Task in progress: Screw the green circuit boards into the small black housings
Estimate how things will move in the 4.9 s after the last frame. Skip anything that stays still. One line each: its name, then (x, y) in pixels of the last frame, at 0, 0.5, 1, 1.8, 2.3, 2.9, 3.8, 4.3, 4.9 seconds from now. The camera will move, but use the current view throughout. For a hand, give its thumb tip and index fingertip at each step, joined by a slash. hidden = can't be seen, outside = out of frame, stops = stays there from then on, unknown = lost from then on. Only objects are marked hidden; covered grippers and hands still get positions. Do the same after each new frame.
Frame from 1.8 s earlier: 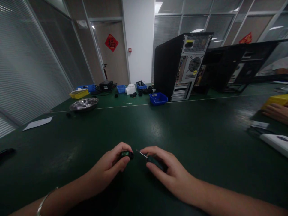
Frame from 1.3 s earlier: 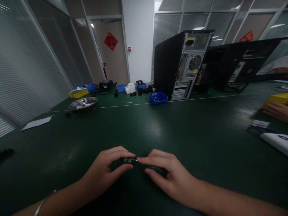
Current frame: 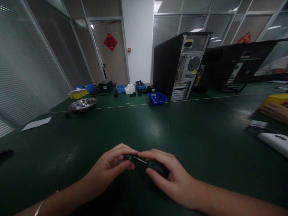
green-handled screwdriver: (154, 166) (151, 177) (153, 165) (154, 169) (154, 166) (151, 177) (153, 163) (137, 165) (141, 165)
small black housing: (130, 158) (131, 157) (129, 158) (131, 161) (131, 160) (132, 178) (125, 154) (121, 146) (124, 152)
small green circuit board: (129, 157) (129, 157) (129, 157) (130, 159) (129, 159) (139, 180) (134, 172) stops
left hand: (132, 162)/(140, 156) (131, 155)/(135, 149) (131, 162)/(139, 155) (130, 161)/(138, 158) (133, 163)/(140, 159) (140, 190)/(139, 168) (130, 150)/(129, 147) (123, 147)/(126, 139) (125, 149)/(129, 144)
right hand: (149, 173)/(137, 158) (146, 186)/(133, 164) (148, 169)/(136, 158) (146, 172)/(134, 162) (148, 172)/(137, 161) (144, 191)/(135, 180) (146, 168)/(144, 165) (132, 174)/(136, 164) (134, 174)/(132, 165)

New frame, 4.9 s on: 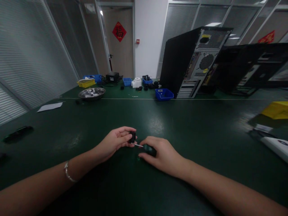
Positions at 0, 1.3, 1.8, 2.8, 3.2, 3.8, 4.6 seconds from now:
green-handled screwdriver: (148, 149) (150, 138) (150, 139) (148, 144) (148, 143) (152, 141) (149, 148)
small black housing: (132, 137) (134, 140) hidden hidden hidden hidden (135, 149)
small green circuit board: (138, 158) hidden hidden (141, 143) (143, 145) (144, 140) (140, 147)
left hand: (134, 135)/(137, 131) (138, 139)/(140, 135) (142, 145)/(144, 144) (143, 148)/(144, 148) (142, 147)/(145, 149) (139, 143)/(143, 139) (140, 143)/(139, 140)
right hand: (141, 156)/(139, 149) (145, 141)/(144, 138) (144, 142)/(143, 138) (142, 148)/(141, 142) (141, 148)/(141, 143) (144, 145)/(142, 139) (141, 151)/(139, 146)

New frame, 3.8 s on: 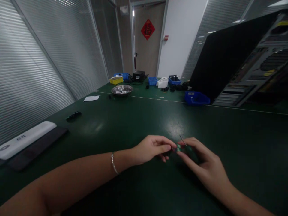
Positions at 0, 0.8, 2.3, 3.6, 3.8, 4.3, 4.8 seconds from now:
green-handled screwdriver: (191, 151) (187, 158) (192, 154) (186, 155) stops
small black housing: hidden (170, 154) (122, 105) (162, 141) stops
small green circuit board: (179, 148) (175, 154) hidden (161, 140) (162, 141) stops
left hand: (174, 150)/(177, 146) (176, 150)/(174, 146) (124, 102)/(124, 101) (166, 145)/(170, 140) (167, 147)/(169, 143) (169, 148)/(173, 142) (169, 148)/(172, 141)
right hand: (179, 153)/(177, 146) (177, 158)/(175, 153) (183, 152)/(179, 145) (177, 151)/(168, 141) (177, 152)/(168, 141) (176, 151)/(168, 143) (176, 153)/(167, 144)

